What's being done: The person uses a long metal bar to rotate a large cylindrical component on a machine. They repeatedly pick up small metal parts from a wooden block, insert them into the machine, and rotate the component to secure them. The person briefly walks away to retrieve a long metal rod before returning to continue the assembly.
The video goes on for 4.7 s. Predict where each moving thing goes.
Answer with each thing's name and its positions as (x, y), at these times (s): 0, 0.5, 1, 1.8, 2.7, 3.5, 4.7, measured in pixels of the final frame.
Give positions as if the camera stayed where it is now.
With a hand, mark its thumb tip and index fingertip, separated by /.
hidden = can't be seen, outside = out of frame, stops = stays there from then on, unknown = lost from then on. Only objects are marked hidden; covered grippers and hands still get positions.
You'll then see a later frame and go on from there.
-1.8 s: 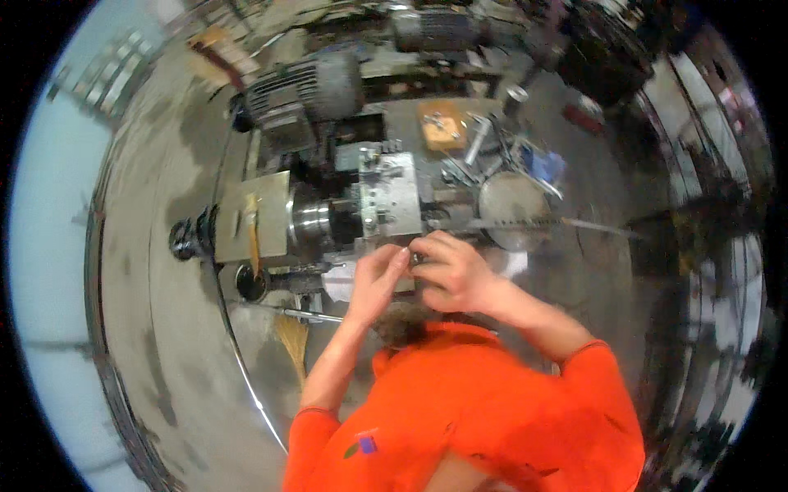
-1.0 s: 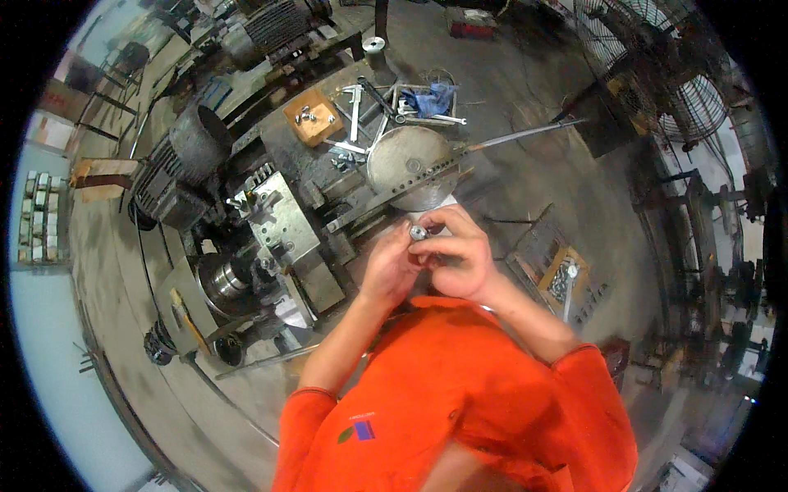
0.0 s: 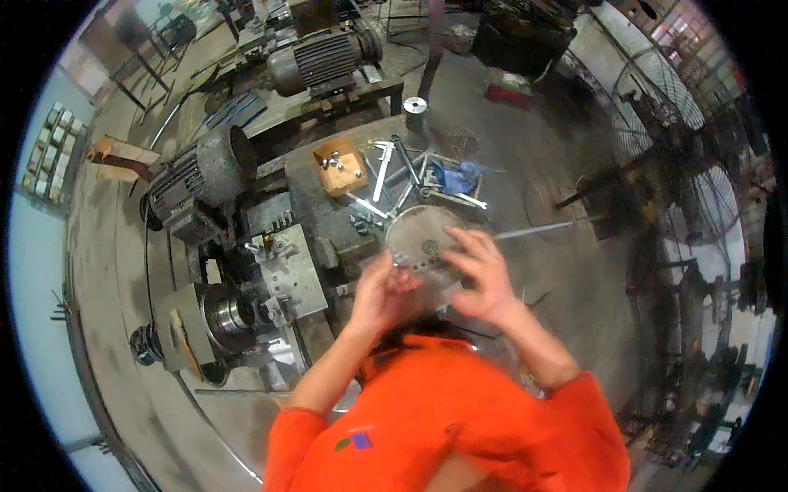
small machined metal part: (399, 263) (369, 247) (364, 216) (381, 226) (389, 213) hidden hidden
thin metal pick: hidden hidden hidden (396, 211) (408, 194) hidden hidden
left hand: (387, 252)/(402, 262) (357, 246)/(362, 243) (350, 218)/(362, 210) (364, 225)/(380, 217) (383, 219)/(380, 208) (331, 181)/(328, 171) (527, 374)/(536, 363)
right hand: (462, 284)/(451, 252) (421, 164)/(419, 157) (417, 158)/(418, 152) (436, 232)/(412, 212) (446, 206)/(428, 188) (432, 197)/(431, 179) (454, 465)/(459, 462)

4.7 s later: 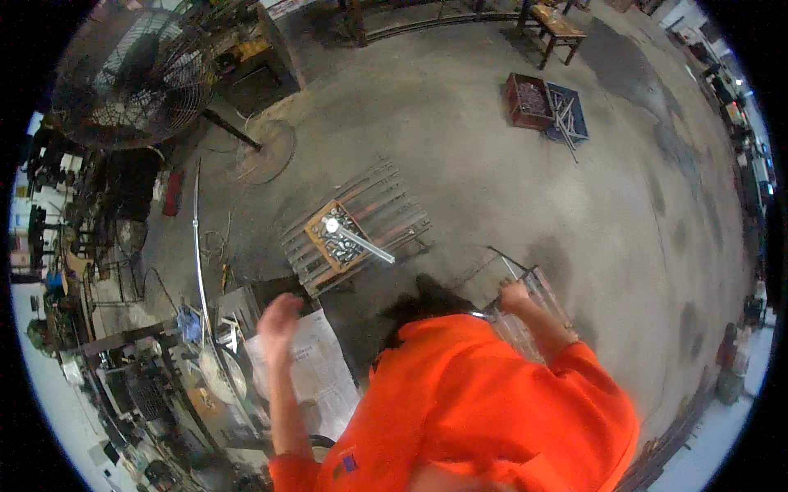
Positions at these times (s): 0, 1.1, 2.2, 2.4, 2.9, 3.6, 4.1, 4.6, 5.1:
left hand: (294, 315)/(288, 298) (397, 139)/(391, 140) (317, 107)/(315, 115) (325, 77)/(324, 86) (316, 62)/(318, 72) (308, 55)/(310, 64) (342, 40)/(345, 48) (431, 52)/(435, 64) (537, 146)/(521, 161)
right hand: (502, 303)/(502, 293) (560, 157)/(559, 155) (166, 91)/(159, 90) (161, 107)/(160, 109) (155, 115)/(152, 115) (164, 116)/(160, 117) (171, 101)/(163, 101) (317, 91)/(317, 93) (521, 92)/(558, 108)

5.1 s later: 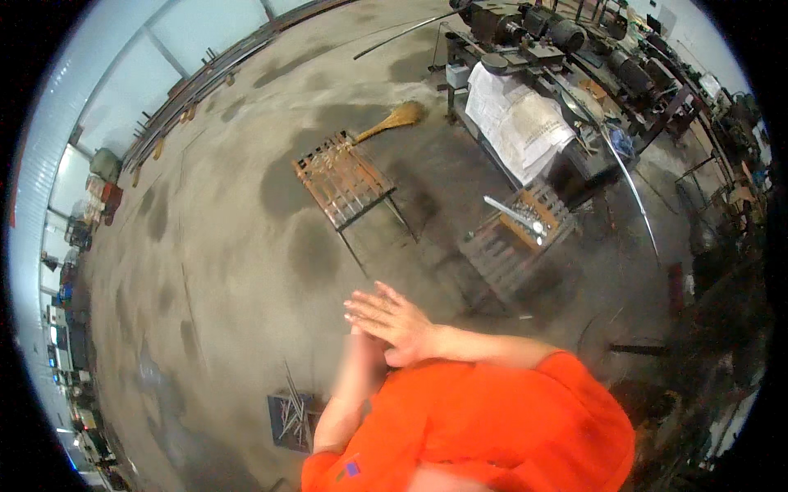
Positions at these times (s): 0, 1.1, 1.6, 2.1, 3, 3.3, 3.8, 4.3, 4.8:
small machined metal part: hidden hidden hidden hidden (572, 98) (570, 98) (575, 55) (526, 23) (523, 36)
long steel lever bar: (400, 33) (400, 33) (400, 33) (400, 33) (400, 33) (400, 33) (400, 33) (429, 30) (410, 46)
left hand: (368, 302)/(385, 288) (430, 154)/(442, 153) (453, 66)/(462, 64) (480, 52)/(487, 51) (475, 60)/(474, 61) (474, 61)/(473, 62) (483, 60)/(483, 61) (438, 19)/(440, 18) (406, 42)/(401, 42)
right hand: (391, 344)/(356, 314) (472, 251)/(488, 242) (500, 247)/(509, 249) (574, 130)/(580, 130) (572, 104)/(571, 106) (568, 103)/(570, 106) (576, 67)/(572, 60) (527, 34)/(527, 33) (526, 42)/(527, 44)

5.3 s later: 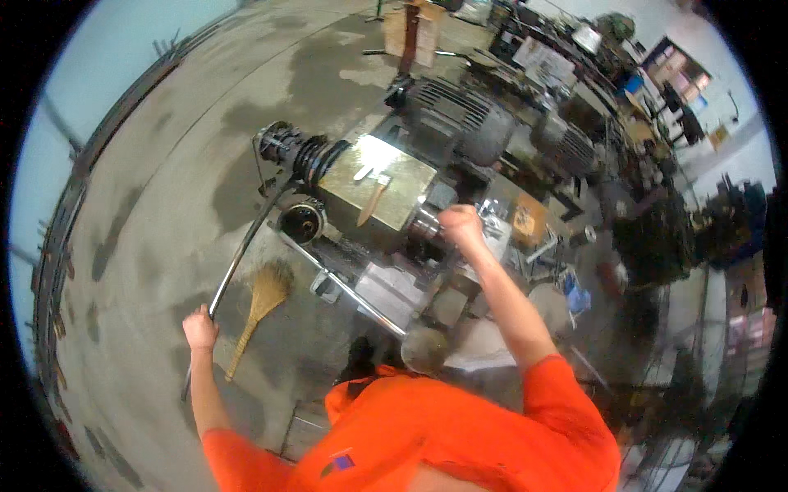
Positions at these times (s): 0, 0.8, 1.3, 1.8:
small machined metal part: (440, 224) (452, 236) stops
long steel lever bar: (219, 295) (210, 259) (224, 274) (224, 274)
left hand: (212, 322)/(208, 317) (198, 282)/(196, 269) (317, 288)/(315, 283) (295, 276)/(291, 269)
right hand: (444, 217)/(444, 221) (468, 246)/(468, 239) (530, 365)/(530, 355) (571, 371)/(584, 355)

